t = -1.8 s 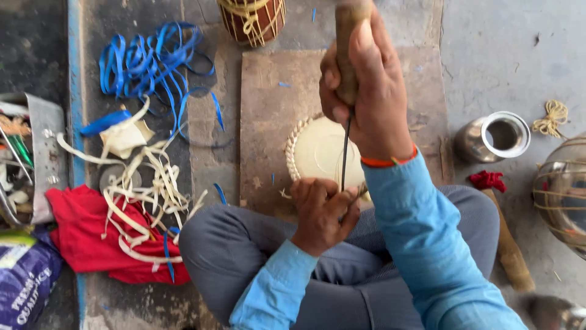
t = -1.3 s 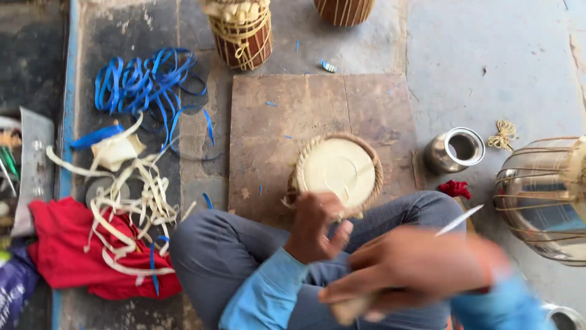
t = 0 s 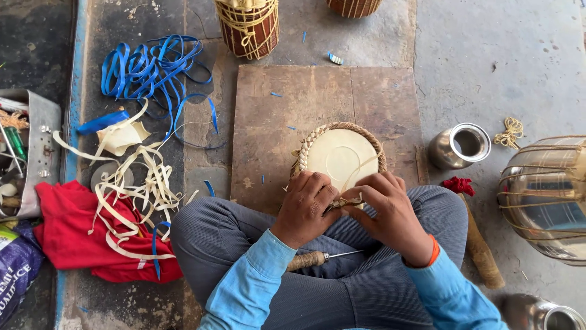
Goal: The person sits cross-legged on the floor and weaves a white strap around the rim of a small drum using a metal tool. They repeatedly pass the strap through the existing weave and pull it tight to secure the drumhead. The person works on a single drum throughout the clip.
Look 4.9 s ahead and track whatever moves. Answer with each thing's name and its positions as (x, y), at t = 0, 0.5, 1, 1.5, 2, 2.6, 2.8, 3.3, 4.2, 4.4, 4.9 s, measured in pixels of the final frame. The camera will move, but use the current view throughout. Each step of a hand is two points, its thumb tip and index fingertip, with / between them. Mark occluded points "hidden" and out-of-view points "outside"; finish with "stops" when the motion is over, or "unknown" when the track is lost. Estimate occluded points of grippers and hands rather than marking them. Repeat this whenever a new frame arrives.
wooden-handled metal awl: (324, 258) (324, 258) (324, 258) (305, 269) (462, 184) (421, 124) (400, 99) (375, 129) (490, 265) (482, 265) (487, 260)
small drum with braided rim: (342, 165) (340, 164) (339, 165) (339, 167) (337, 164) (333, 156) stops
white weaving strap: (352, 197) (347, 203) (349, 186) (361, 182) (360, 182) (358, 176) (356, 176) (355, 179) (343, 187) stops
left hand: (348, 213)/(336, 193) (349, 211)/(336, 195) (353, 219)/(336, 194) (352, 191)/(343, 188) (351, 186)/(344, 182) (350, 180)/(345, 175) (348, 179)/(344, 174) (347, 180)/(341, 176) (348, 166)/(343, 153) (347, 168)/(342, 155) (343, 167)/(339, 154)
right hand: (343, 212)/(346, 197) (342, 201)/(347, 196) (354, 186)/(360, 183) (311, 275)/(306, 258) (511, 180)/(500, 169) (486, 120)/(444, 128) (456, 98)/(425, 81) (403, 156)/(407, 117) (524, 267)/(496, 251) (525, 277)/(493, 250) (527, 265)/(502, 250)

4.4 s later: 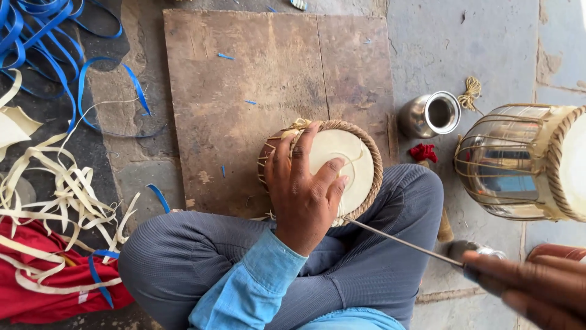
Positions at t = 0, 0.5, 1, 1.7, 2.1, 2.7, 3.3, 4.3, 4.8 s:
wooden-handled metal awl: (472, 270) (469, 255) (419, 276) (363, 271) (361, 292) (375, 314) (375, 314) (345, 283) (342, 280)
small drum with braided rim: (330, 171) (329, 170) (328, 171) (337, 180) (345, 198) (341, 190) (339, 195) (332, 185) (329, 182)
white weaving strap: (344, 202) (344, 202) (344, 202) (344, 202) (344, 202) (346, 235) (323, 199) (313, 193) (315, 191)
left hand: (346, 179)/(341, 163) (342, 179)/(338, 164) (342, 178)/(336, 163) (342, 176)/(339, 163) (340, 190)/(347, 186) (355, 260)/(350, 249) (334, 214)/(319, 218) (320, 204)/(308, 211) (324, 203)/(312, 211)
right hand: (511, 282)/(484, 254) (507, 263)/(482, 243) (436, 301)/(424, 275) (370, 290)/(364, 263) (373, 296)/(354, 278) (367, 266)/(358, 262) (365, 285)/(363, 267) (328, 287)/(319, 260) (328, 287)/(319, 260)

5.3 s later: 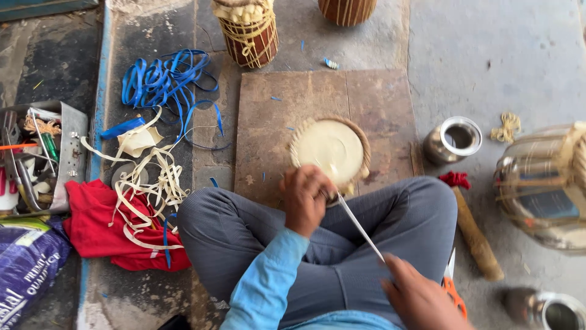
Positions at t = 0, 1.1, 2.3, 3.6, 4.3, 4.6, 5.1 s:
wooden-handled metal awl: (385, 262) (331, 243) (331, 243) (342, 251) (440, 169) (403, 146) (385, 149)
small drum with braided rim: (330, 157) (330, 160) (342, 169) (337, 165) (328, 163) stops
white weaving strap: (335, 183) (332, 196) (338, 213) (350, 217) stops
left hand: (334, 184)/(327, 184) (320, 192)/(316, 184) (349, 176)/(343, 170) (346, 168)/(336, 162) (330, 206)/(325, 188) (335, 211)/(325, 190) (336, 208)/(327, 187)
right hand: (389, 289)/(382, 261) (342, 212)/(351, 208) (348, 210)/(337, 224) (358, 257)/(356, 245) (493, 135)/(494, 109) (472, 115)/(439, 115) (454, 121)/(446, 113)

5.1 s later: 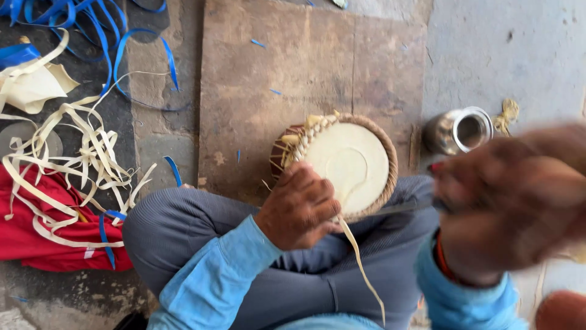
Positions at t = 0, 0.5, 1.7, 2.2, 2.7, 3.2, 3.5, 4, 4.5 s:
wooden-handled metal awl: (444, 203) (476, 270) (386, 286) (348, 275) (343, 283) (354, 294) (354, 295) (354, 295) (337, 268)
small drum with braided rim: (341, 169) (339, 164) (335, 159) (353, 169) (348, 177) (349, 174) (346, 170) (342, 168) (340, 171)
white weaving strap: (360, 264) (360, 264) (360, 264) (360, 264) (361, 249) (360, 241) (359, 233) (354, 234) (353, 234)
left hand: (339, 232)/(332, 209) (341, 228)/(339, 207) (341, 221)/(337, 210) (350, 194)/(350, 178) (359, 206)/(360, 197) (345, 184)/(357, 180) (351, 188)/(354, 183) (340, 202)/(337, 194) (327, 197)/(322, 195)
right hand: outside/(573, 198) (512, 295)/(485, 260) (393, 305)/(393, 279) (355, 293)/(336, 262) (340, 299)/(328, 268) (352, 295)/(341, 263) (368, 217)/(365, 202) (357, 227)/(361, 214) (323, 260)/(313, 254)

